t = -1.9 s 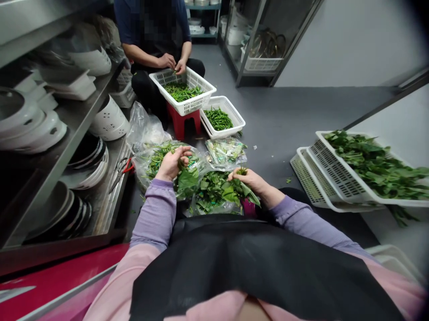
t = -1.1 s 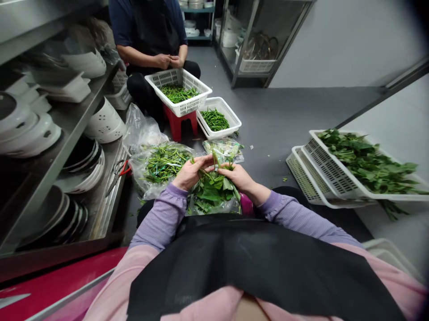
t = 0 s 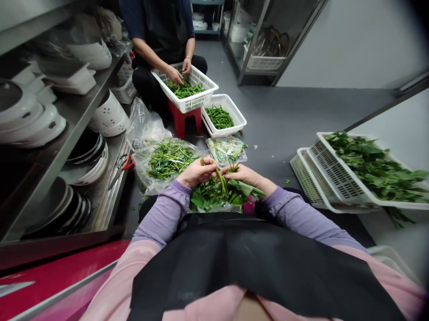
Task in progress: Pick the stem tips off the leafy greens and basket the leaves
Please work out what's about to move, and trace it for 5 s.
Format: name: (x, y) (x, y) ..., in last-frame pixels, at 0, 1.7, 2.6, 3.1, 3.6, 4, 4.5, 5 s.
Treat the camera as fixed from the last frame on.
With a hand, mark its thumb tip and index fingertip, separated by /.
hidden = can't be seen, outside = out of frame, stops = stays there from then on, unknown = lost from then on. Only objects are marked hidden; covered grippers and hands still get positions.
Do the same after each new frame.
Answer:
loose handful of leafy greens: (225, 187) (238, 185) (220, 185) (223, 185) (230, 184) (228, 181) (238, 188) (218, 186)
left hand: (217, 166)/(218, 169) (188, 147)/(185, 150) (219, 159)/(223, 155) (215, 155)/(217, 156) (222, 163)/(220, 166) (227, 172)/(227, 169) (185, 145)/(184, 148) (212, 153)/(212, 154)
right hand: (224, 178)/(219, 177) (235, 172)/(232, 174) (219, 172)/(216, 174) (222, 174)/(222, 177) (223, 171)/(221, 176) (228, 164)/(223, 167) (228, 176)/(228, 177) (215, 175)/(212, 174)

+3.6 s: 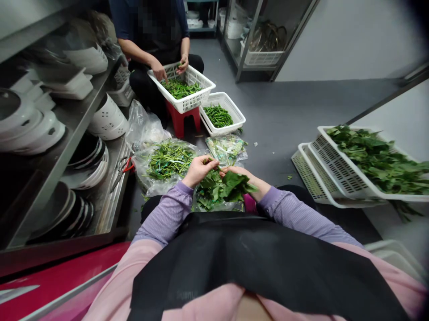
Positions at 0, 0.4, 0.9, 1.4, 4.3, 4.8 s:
loose handful of leafy greens: (229, 184) (227, 180) (237, 188) (217, 186) hidden hidden
left hand: (219, 162)/(218, 166) (225, 171)/(225, 169) (183, 146)/(183, 149) (209, 154)/(210, 154) (220, 173)/(217, 172) (207, 163)/(206, 161)
right hand: (222, 171)/(220, 175) (226, 163)/(221, 167) (227, 176)/(226, 177) (213, 175)/(211, 174) (253, 179)/(243, 165) (233, 168)/(228, 163)

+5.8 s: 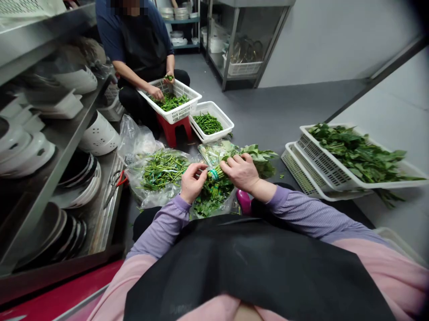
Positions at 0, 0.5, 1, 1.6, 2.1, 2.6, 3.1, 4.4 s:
large bundle of long-stemmed leafy greens: (240, 163) (239, 158) (215, 187) (219, 200) (220, 199) (248, 181) (251, 174) (250, 171)
left hand: (205, 172)/(206, 168) (217, 183)/(219, 180) (233, 193)/(236, 186) (224, 183)/(224, 180) (217, 176)/(216, 174) (217, 179)/(213, 177) (219, 184)/(220, 183) (230, 197)/(229, 195)
right hand: (227, 169)/(223, 164) (232, 169)/(224, 169) (224, 194)/(224, 184) (220, 196)/(215, 185) (215, 189)/(215, 184) (229, 184)/(229, 176) (234, 180)/(225, 174) (240, 185)/(232, 184)

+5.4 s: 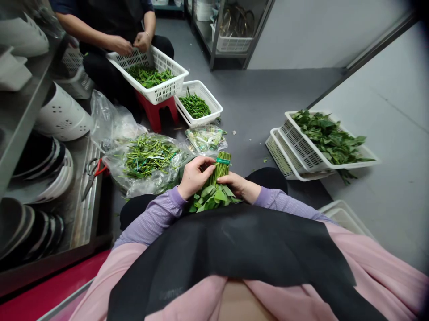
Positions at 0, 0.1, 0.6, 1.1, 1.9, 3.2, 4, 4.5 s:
large bundle of long-stemmed leafy greens: (216, 187) (215, 187) (213, 189) (211, 189) (229, 165) (215, 179) (196, 177) (195, 179)
left hand: (214, 167)/(215, 163) (212, 166)/(213, 161) (201, 165)/(205, 159) (195, 166)/(201, 163) (200, 171)/(203, 170) (204, 154)/(207, 147) (195, 158)/(192, 159) (194, 156)/(193, 157)
right hand: (217, 182)/(209, 176) (213, 181)/(206, 174) (208, 182)/(209, 177) (206, 187)/(208, 184) (213, 168)/(212, 169) (210, 174)/(206, 171) (205, 156)/(203, 161) (209, 168)/(200, 168)

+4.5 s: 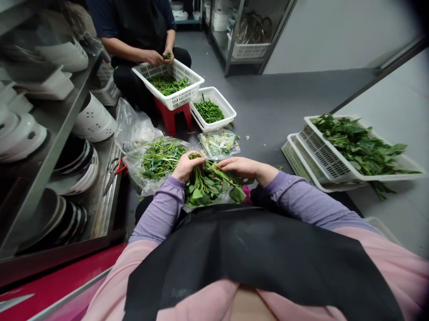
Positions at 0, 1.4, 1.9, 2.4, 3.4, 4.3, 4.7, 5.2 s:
large bundle of long-stemmed leafy greens: (208, 182) (206, 178) (173, 173) (207, 185) (211, 186) (209, 182) (214, 184) (192, 176)
left hand: (208, 160)/(206, 161) (204, 156)/(199, 158) (170, 147)/(165, 149) (204, 154)/(205, 155) (212, 160)/(208, 162) (204, 156)/(201, 156) (215, 166)/(212, 164) (184, 150)/(181, 151)
right hand: (222, 172)/(213, 171) (219, 164)/(220, 170) (235, 153)/(233, 157) (205, 167)/(206, 166) (212, 166)/(211, 169) (216, 171)/(215, 174) (218, 167)/(224, 169) (222, 172)/(225, 176)

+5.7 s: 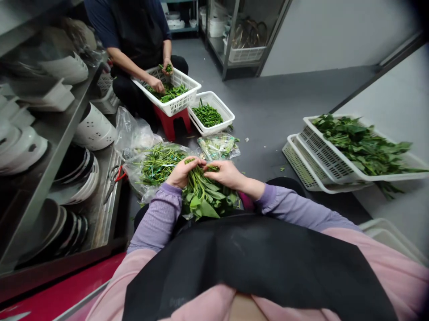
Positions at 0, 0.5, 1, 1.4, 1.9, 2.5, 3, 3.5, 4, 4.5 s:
left hand: (199, 161)/(200, 163) (207, 167)/(212, 164) (205, 168)/(205, 167) (212, 170)/(210, 171) (206, 164)/(203, 165) (190, 157)/(188, 158) (192, 158)/(194, 155) (206, 162)/(206, 164) (204, 163)/(199, 165) (212, 167)/(213, 167)
right hand: (207, 174)/(205, 172) (207, 176)/(208, 175) (217, 168)/(218, 168) (212, 175)/(216, 175) (217, 182)/(212, 185) (238, 162)/(240, 167) (215, 171)/(217, 170) (205, 170)/(206, 171) (224, 153)/(225, 158) (213, 174)/(214, 178)

